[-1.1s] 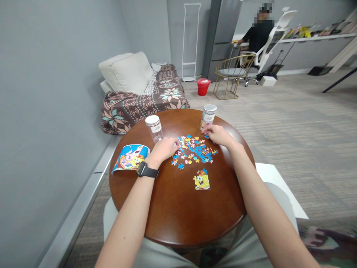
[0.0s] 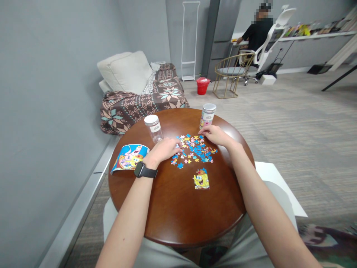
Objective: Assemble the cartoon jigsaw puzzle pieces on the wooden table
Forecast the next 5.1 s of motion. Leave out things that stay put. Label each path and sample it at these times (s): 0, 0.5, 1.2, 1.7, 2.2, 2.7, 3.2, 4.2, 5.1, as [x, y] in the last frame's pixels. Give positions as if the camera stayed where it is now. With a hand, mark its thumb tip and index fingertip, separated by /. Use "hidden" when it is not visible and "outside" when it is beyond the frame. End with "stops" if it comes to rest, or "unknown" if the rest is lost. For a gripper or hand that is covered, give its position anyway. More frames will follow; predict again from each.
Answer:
blue patterned jigsaw piece: hidden [183, 152] [183, 150] [183, 144] [186, 145] [191, 138] [196, 136] [200, 135] [202, 130]
left hand: [181, 150]/[181, 149] [182, 154]/[181, 151] [184, 152]/[180, 153] [185, 148]/[182, 154] [185, 145]/[182, 151] [180, 147]/[178, 152] [182, 150]/[178, 154] [183, 150]/[183, 150] [177, 144]/[175, 145]
right hand: [204, 133]/[198, 134] [204, 133]/[198, 134] [203, 133]/[198, 135] [201, 133]/[197, 135] [189, 150]/[190, 147] [189, 140]/[192, 142] [196, 135]/[197, 138] [200, 134]/[201, 136] [202, 131]/[203, 135]

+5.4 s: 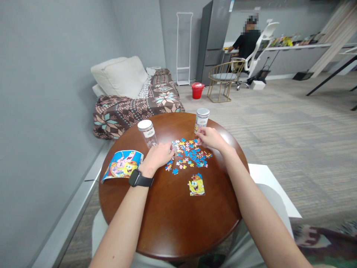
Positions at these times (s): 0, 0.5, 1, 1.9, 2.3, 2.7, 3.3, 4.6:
left hand: [172, 150]/[170, 151] [171, 150]/[170, 150] [164, 148]/[163, 148] [166, 149]/[168, 150] [167, 148]/[171, 144] [164, 148]/[168, 148] [163, 154]/[168, 155] [166, 166]/[166, 168]
right hand: [197, 135]/[198, 138] [196, 135]/[197, 139] [203, 135]/[201, 138] [205, 139]/[201, 138] [192, 142]/[182, 141] [191, 141]/[184, 141] [194, 139]/[188, 139] [194, 140]/[189, 139]

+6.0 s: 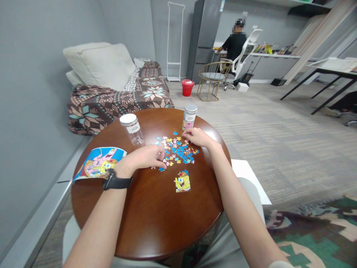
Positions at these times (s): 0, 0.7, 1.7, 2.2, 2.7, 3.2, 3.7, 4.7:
left hand: [167, 166]/[160, 162] [169, 159]/[167, 155] [172, 159]/[173, 159] [171, 158]/[166, 160] [169, 158]/[166, 159] [175, 158]/[177, 156] [186, 163]/[188, 160] [185, 159]/[185, 159]
right hand: [186, 136]/[183, 138] [183, 139]/[181, 139] [182, 140]/[180, 140] [182, 141]/[180, 140] [182, 142]/[180, 140] [183, 142]/[182, 141] [182, 140]/[186, 143] [181, 138]/[187, 145]

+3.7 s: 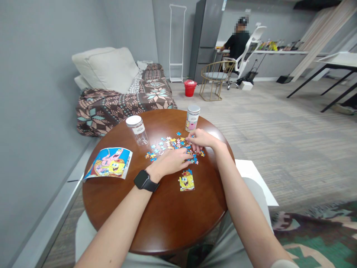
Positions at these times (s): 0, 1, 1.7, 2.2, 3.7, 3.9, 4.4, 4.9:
blue and red jigsaw piece: hidden hidden hidden [188, 156] [184, 149] [184, 150] [186, 174] [182, 176]
left hand: [190, 162]/[191, 160] [189, 159]/[188, 159] [189, 158]/[188, 154] [189, 158]/[188, 155] [187, 153]/[183, 156] [187, 156]/[181, 158] [183, 177]/[187, 175] [181, 178]/[179, 175]
right hand: [185, 140]/[190, 143] [184, 138]/[191, 145] [183, 139]/[188, 145] [182, 140]/[188, 148] [181, 151]/[185, 146] [182, 154]/[184, 147] [187, 158]/[185, 157] [185, 160]/[183, 159]

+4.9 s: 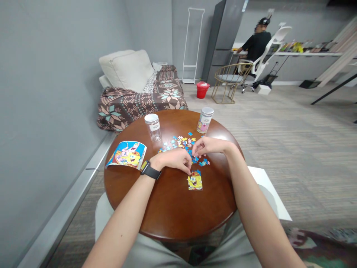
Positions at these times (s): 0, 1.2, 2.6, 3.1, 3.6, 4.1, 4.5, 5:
left hand: [191, 175]/[188, 173] [192, 176]/[186, 172] [193, 165]/[195, 162] [183, 151]/[182, 153] [178, 148]/[177, 148] stops
right hand: [196, 158]/[193, 158] [192, 167]/[192, 166] [202, 146]/[204, 153] [208, 143]/[209, 151] [199, 151]/[197, 154] [199, 153]/[196, 150] [199, 155]/[200, 152] [198, 153]/[196, 152]

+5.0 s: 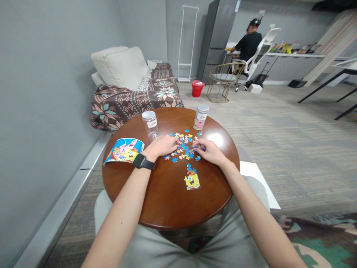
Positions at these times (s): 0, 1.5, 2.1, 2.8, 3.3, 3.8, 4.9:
blue jigsaw piece: [194, 147] [216, 132] [205, 137] [199, 143] [199, 143] [199, 144] hidden
left hand: [176, 145]/[176, 145] [164, 139]/[163, 140] [164, 139]/[163, 140] [165, 139]/[164, 139] [165, 139]/[164, 139] [165, 139]/[165, 139] [169, 140]/[167, 140]
right hand: [195, 148]/[193, 148] [215, 134]/[213, 131] [207, 137]/[203, 136] [200, 144]/[199, 144] [201, 144]/[199, 144] [202, 145]/[199, 145] [192, 159]/[191, 157]

